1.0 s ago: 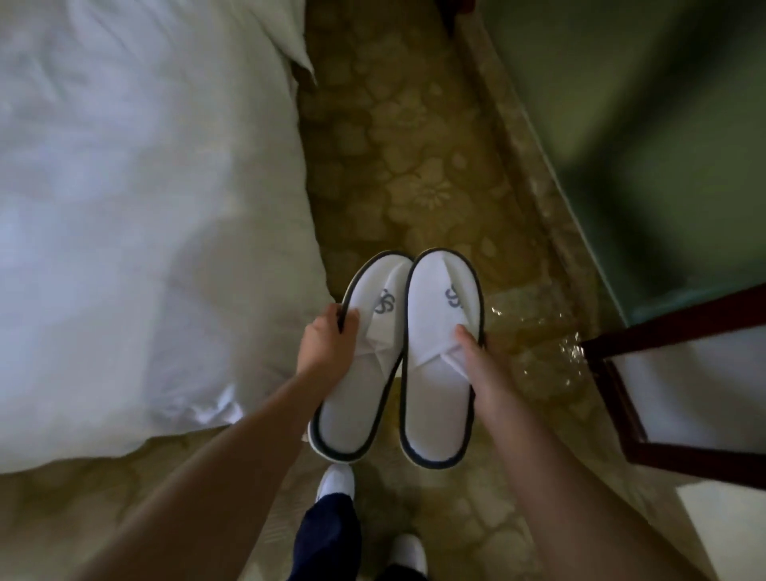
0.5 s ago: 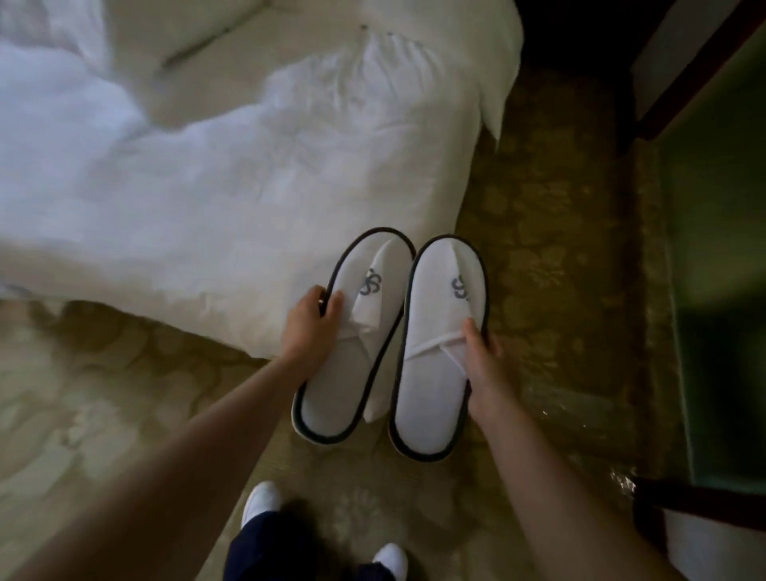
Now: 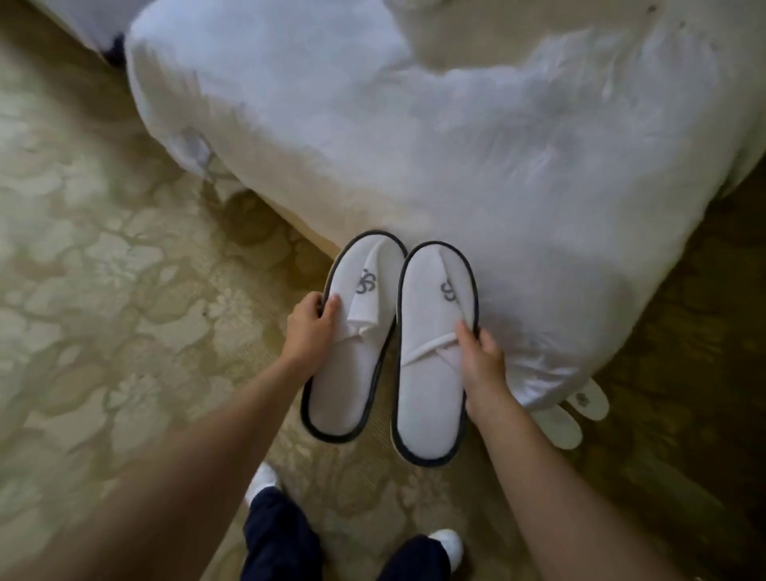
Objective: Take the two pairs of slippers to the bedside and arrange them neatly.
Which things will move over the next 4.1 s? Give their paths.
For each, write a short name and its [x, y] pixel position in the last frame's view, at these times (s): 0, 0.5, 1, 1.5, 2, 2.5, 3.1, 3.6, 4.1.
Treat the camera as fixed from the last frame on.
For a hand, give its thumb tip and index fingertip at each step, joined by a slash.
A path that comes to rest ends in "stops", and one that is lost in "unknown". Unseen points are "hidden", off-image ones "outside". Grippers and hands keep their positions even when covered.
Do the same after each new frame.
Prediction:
stacked pair of white slippers with dark trim: [354, 337] [90, 298] [12, 282] [33, 138] [43, 59] [72, 9] [141, 69] [186, 126] [197, 140]
stacked pair of white slippers with dark trim: [433, 353] [181, 290] [100, 243] [109, 97] [102, 19] outside [178, 35] [210, 97] [222, 125]
left hand: [334, 292]/[333, 316] [51, 266]/[63, 284] outside outside/[11, 139] [0, 34]/[22, 56] outside/[52, 7] [118, 61]/[120, 70] [171, 121]/[168, 129] [183, 139]/[180, 145]
right hand: [457, 314]/[454, 318] [180, 250]/[205, 254] [87, 203]/[117, 206] [93, 62]/[111, 69] outside outside [174, 16]/[182, 18] [209, 85]/[214, 83] [223, 116]/[230, 113]

